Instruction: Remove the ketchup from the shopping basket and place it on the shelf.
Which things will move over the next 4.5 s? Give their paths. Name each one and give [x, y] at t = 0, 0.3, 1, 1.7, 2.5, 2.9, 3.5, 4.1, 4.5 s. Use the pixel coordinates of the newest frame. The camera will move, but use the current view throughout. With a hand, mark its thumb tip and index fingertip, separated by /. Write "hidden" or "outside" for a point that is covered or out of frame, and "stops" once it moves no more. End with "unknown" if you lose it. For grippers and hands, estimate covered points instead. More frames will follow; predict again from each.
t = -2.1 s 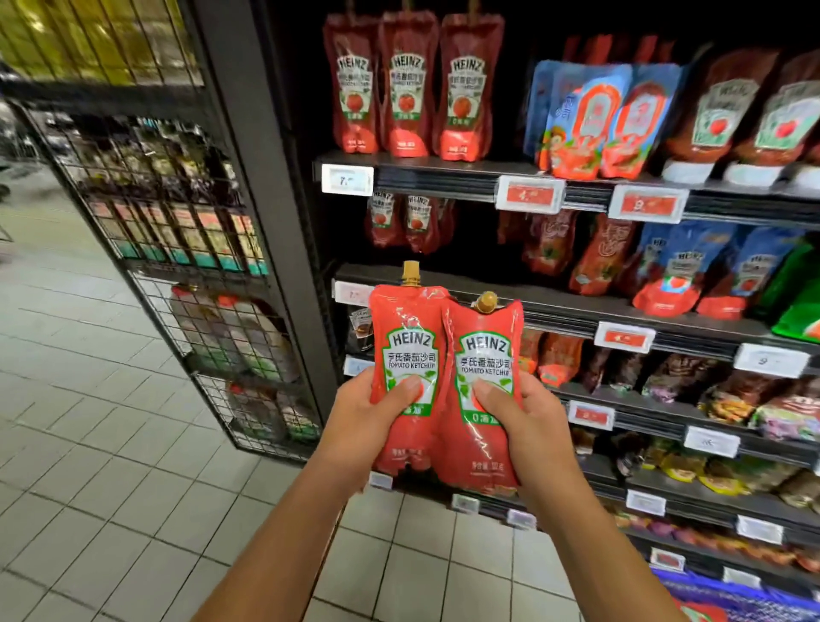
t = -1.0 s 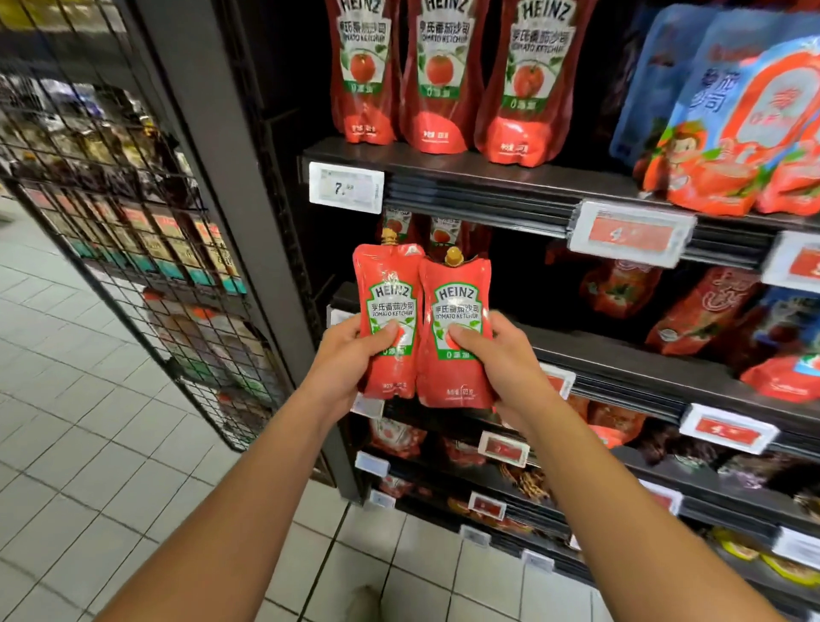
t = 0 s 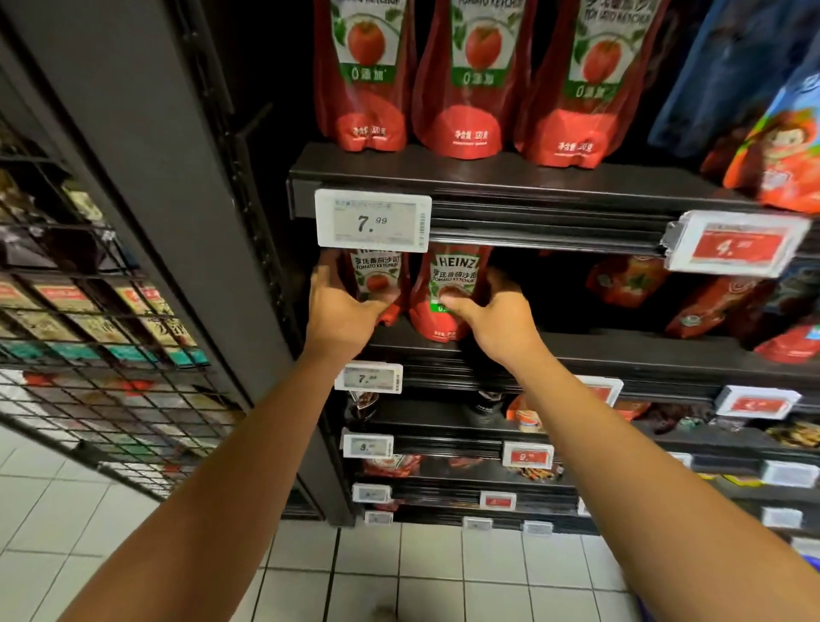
red Heinz ketchup pouch: [448, 285] [440, 278] [438, 269] [458, 275] hidden hidden hidden hidden hidden
left hand: [392, 291]/[355, 250] [386, 285]/[367, 251] [383, 283]/[356, 244] [541, 399]/[552, 390] outside outside outside outside outside
right hand: [439, 298]/[457, 283] [436, 286]/[460, 275] [435, 279]/[466, 263] [656, 425]/[655, 424] outside outside outside outside outside

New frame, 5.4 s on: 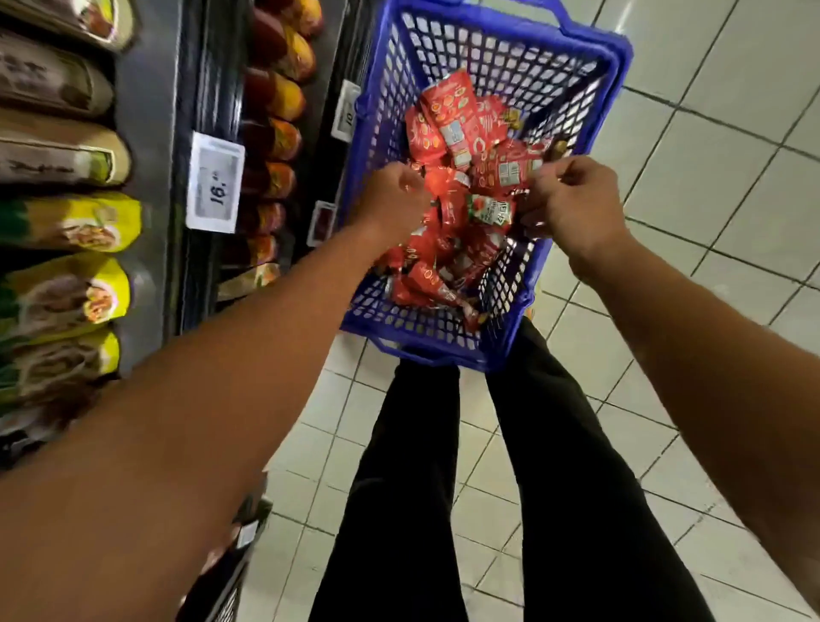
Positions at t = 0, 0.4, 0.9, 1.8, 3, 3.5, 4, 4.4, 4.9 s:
red Heinz ketchup pouch: hidden [393, 235] [394, 231] [438, 224] hidden hidden hidden hidden hidden
red Heinz ketchup pouch: [510, 169] [510, 169] [514, 161] [561, 251] hidden hidden hidden hidden hidden
left hand: [426, 191]/[428, 188] [429, 206]/[426, 175] [410, 236]/[414, 174] [408, 240]/[430, 252] unknown
right hand: [537, 183]/[531, 187] [490, 176]/[487, 188] [503, 158]/[503, 177] [537, 242]/[535, 219] unknown

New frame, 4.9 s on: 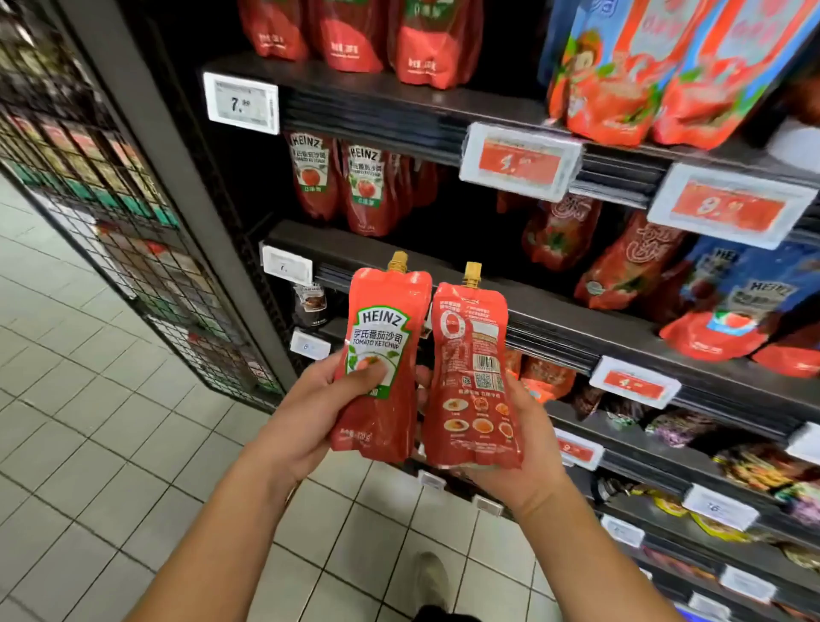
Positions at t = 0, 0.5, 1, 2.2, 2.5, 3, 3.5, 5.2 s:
red Heinz ketchup pouch: [381, 362] [376, 312] [350, 267] [374, 187] [371, 186] [395, 184] [406, 188] [461, 148]
red Heinz ketchup pouch: [470, 376] [444, 335] [402, 298] [461, 191] [468, 169] [485, 140] [486, 136] [491, 134]
left hand: [389, 368]/[406, 356] [381, 320]/[394, 311] [351, 265]/[367, 260] [384, 210]/[362, 204] [380, 208]/[361, 195] [397, 209]/[380, 211] [392, 213]/[378, 227] [458, 194]/[471, 192]
right hand: [482, 357]/[431, 363] [450, 315]/[424, 323] [390, 291]/[386, 282] [434, 229]/[468, 216] [447, 204]/[474, 189] [471, 166]/[489, 159] [473, 171]/[482, 161] [466, 176]/[475, 172]

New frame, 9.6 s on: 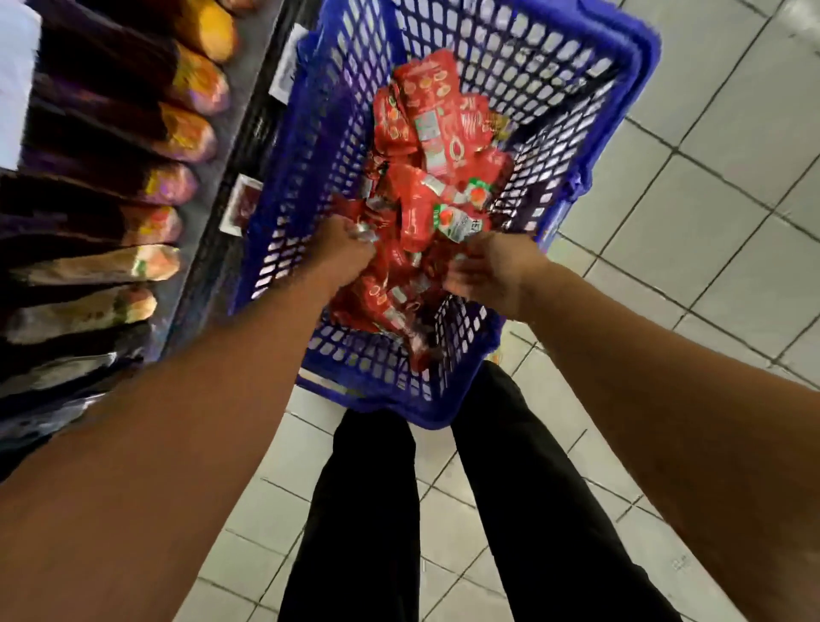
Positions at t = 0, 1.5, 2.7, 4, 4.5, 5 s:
right hand: [462, 247]/[450, 253] [420, 266]/[414, 272] unknown

